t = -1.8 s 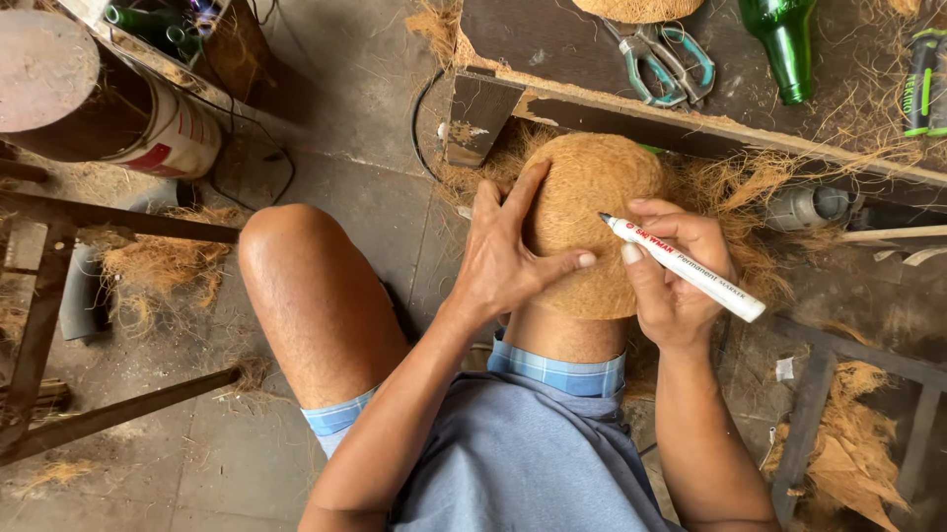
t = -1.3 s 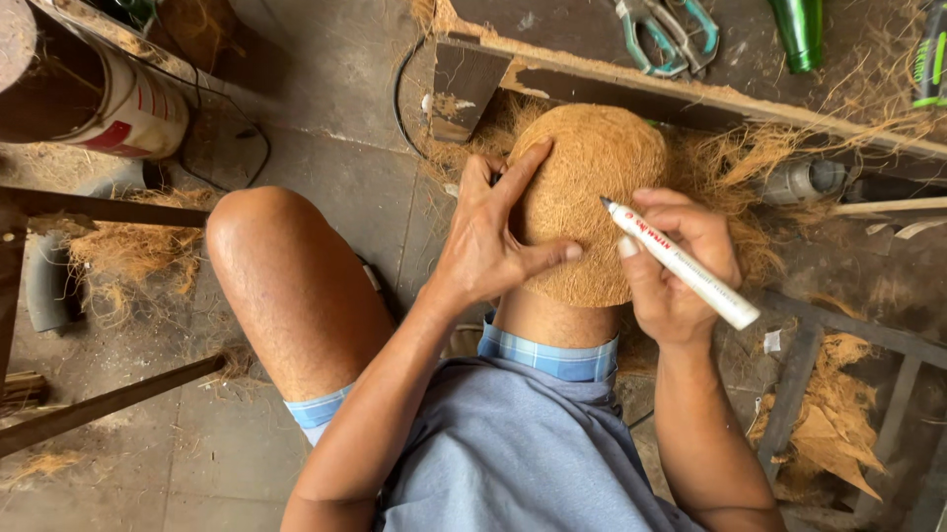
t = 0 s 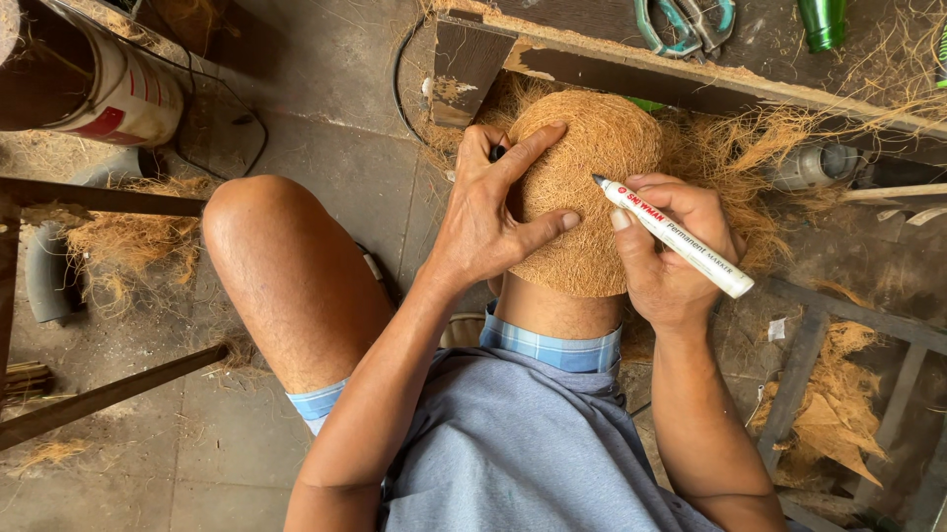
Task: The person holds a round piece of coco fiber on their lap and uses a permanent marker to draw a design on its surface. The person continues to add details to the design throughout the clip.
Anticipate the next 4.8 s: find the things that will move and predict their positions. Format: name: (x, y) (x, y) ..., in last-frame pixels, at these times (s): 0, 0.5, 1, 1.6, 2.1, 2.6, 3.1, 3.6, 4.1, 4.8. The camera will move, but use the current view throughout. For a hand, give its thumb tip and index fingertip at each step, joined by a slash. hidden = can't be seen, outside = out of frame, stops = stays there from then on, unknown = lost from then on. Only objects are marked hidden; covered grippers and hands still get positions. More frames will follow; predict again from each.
right hand: (620, 205)/(646, 196) (617, 204)/(642, 196) (618, 206)/(642, 198) (617, 208)/(642, 200) (619, 212)/(643, 202) (617, 212)/(641, 202) (619, 212)/(643, 205) (617, 216)/(640, 209) (617, 215)/(637, 206) (612, 224)/(635, 214)

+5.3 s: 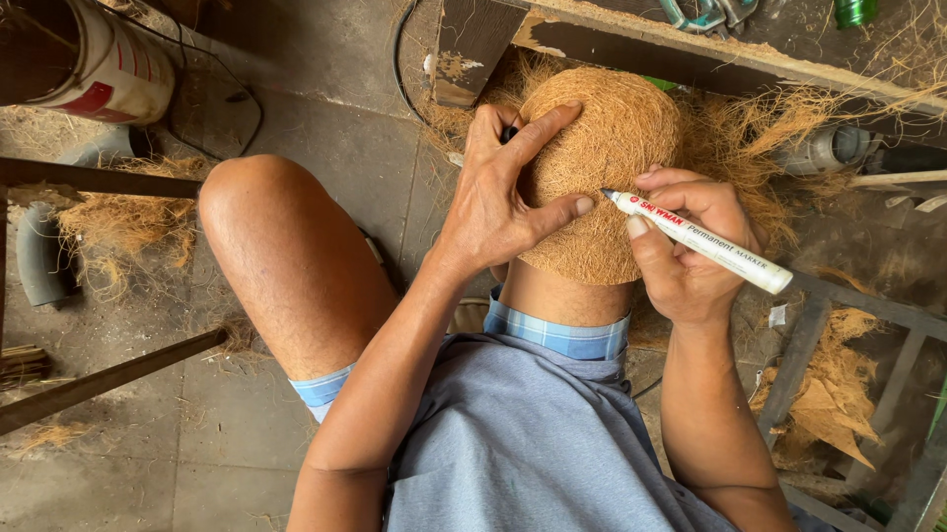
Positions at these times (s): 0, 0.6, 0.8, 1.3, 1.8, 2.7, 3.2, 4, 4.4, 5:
white permanent marker: (698, 238) (699, 242) (701, 239) (700, 241) (701, 223) (700, 217) (704, 231) (736, 233) (744, 211) (726, 188)
right hand: (631, 211)/(655, 203) (632, 216)/(653, 205) (633, 213)/(655, 203) (630, 214)/(652, 205) (642, 191)/(664, 178) (643, 187)/(668, 177) (640, 201)/(663, 192) (679, 206)/(696, 194) (687, 190)/(707, 176) (667, 171)/(685, 160)

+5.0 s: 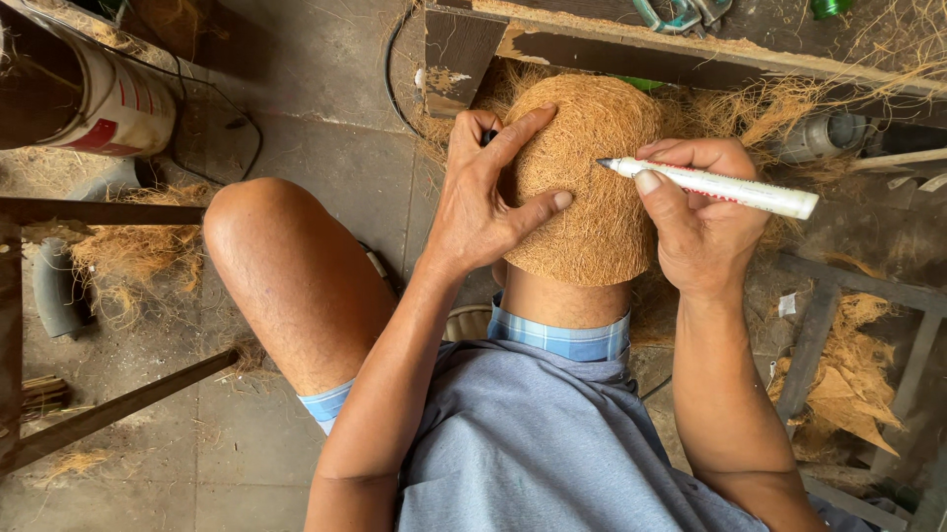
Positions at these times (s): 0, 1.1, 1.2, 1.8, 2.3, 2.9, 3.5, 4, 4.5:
white permanent marker: (707, 185) (706, 186) (707, 186) (710, 184) (749, 182) (712, 185) (640, 185) (619, 188) (615, 189)
round coco fiber pot: (579, 179) (580, 178) (579, 178) (582, 178) (572, 180) (532, 186) (493, 183) (488, 201) (489, 200)
black marker cap: (487, 136) (489, 137) (489, 137) (492, 136) (476, 133) (498, 22) (489, 34) (483, 42) (484, 45)
left hand: (568, 198)/(545, 109) (567, 198)/(545, 111) (567, 198)/(546, 112) (568, 198)/(548, 112) (553, 200)/(535, 107) (568, 96)/(569, 53) (537, 101)/(540, 54) (546, 118)/(546, 75) (547, 122)/(546, 75)
right hand: (649, 172)/(666, 160) (646, 172)/(666, 159) (649, 171)/(668, 159) (648, 171)/(666, 158) (684, 181)/(700, 163) (652, 192)/(662, 163) (574, 190)/(591, 167) (551, 188)/(573, 166) (545, 192)/(564, 169)

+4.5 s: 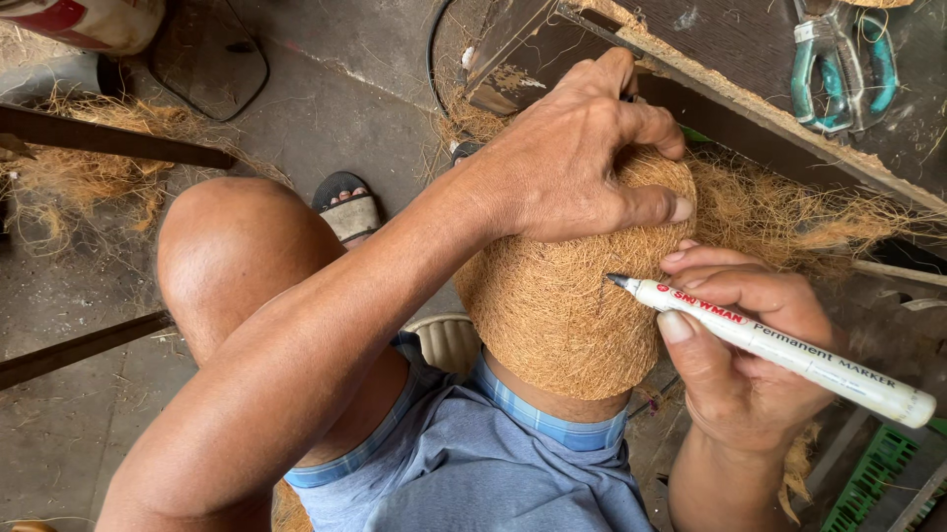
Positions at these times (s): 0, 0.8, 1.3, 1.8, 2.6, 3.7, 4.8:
white permanent marker: (771, 344) (783, 346) (790, 346) (790, 344) (793, 349) (800, 360) (796, 368)
right hand: (673, 312)/(699, 288) (688, 311)/(716, 289) (693, 316)/(719, 292) (691, 312)/(722, 291) (696, 318)/(725, 295) (702, 331)/(726, 309) (699, 336)/(715, 319)

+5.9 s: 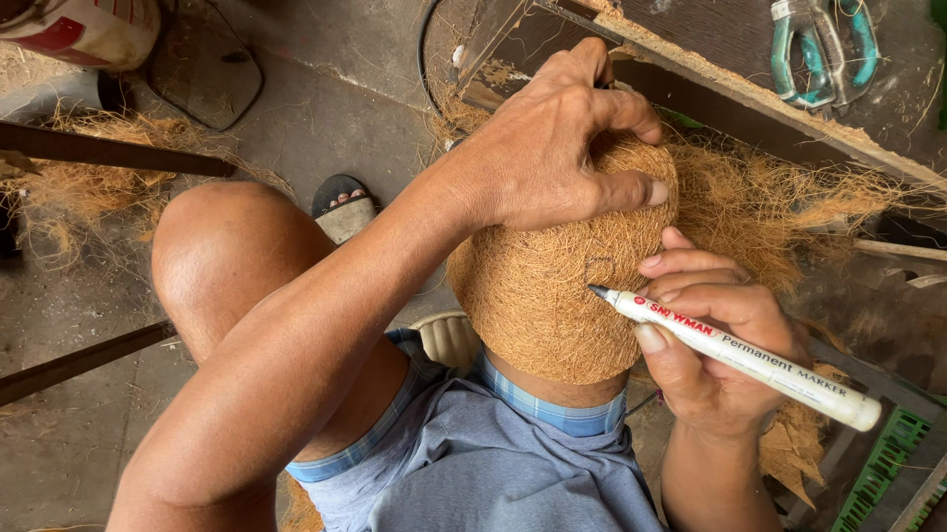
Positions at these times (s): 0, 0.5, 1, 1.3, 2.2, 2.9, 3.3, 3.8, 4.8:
white permanent marker: (734, 352) (730, 349) (738, 350) (734, 352) (750, 351) (750, 344) (759, 342) (762, 335) (737, 368)
right hand: (647, 322)/(666, 303) (646, 321)/(665, 302) (653, 322)/(673, 302) (651, 323)/(669, 302) (664, 327)/(678, 304) (666, 320)/(682, 299) (674, 318)/(694, 296) (681, 310)/(701, 284) (666, 342)/(697, 318)

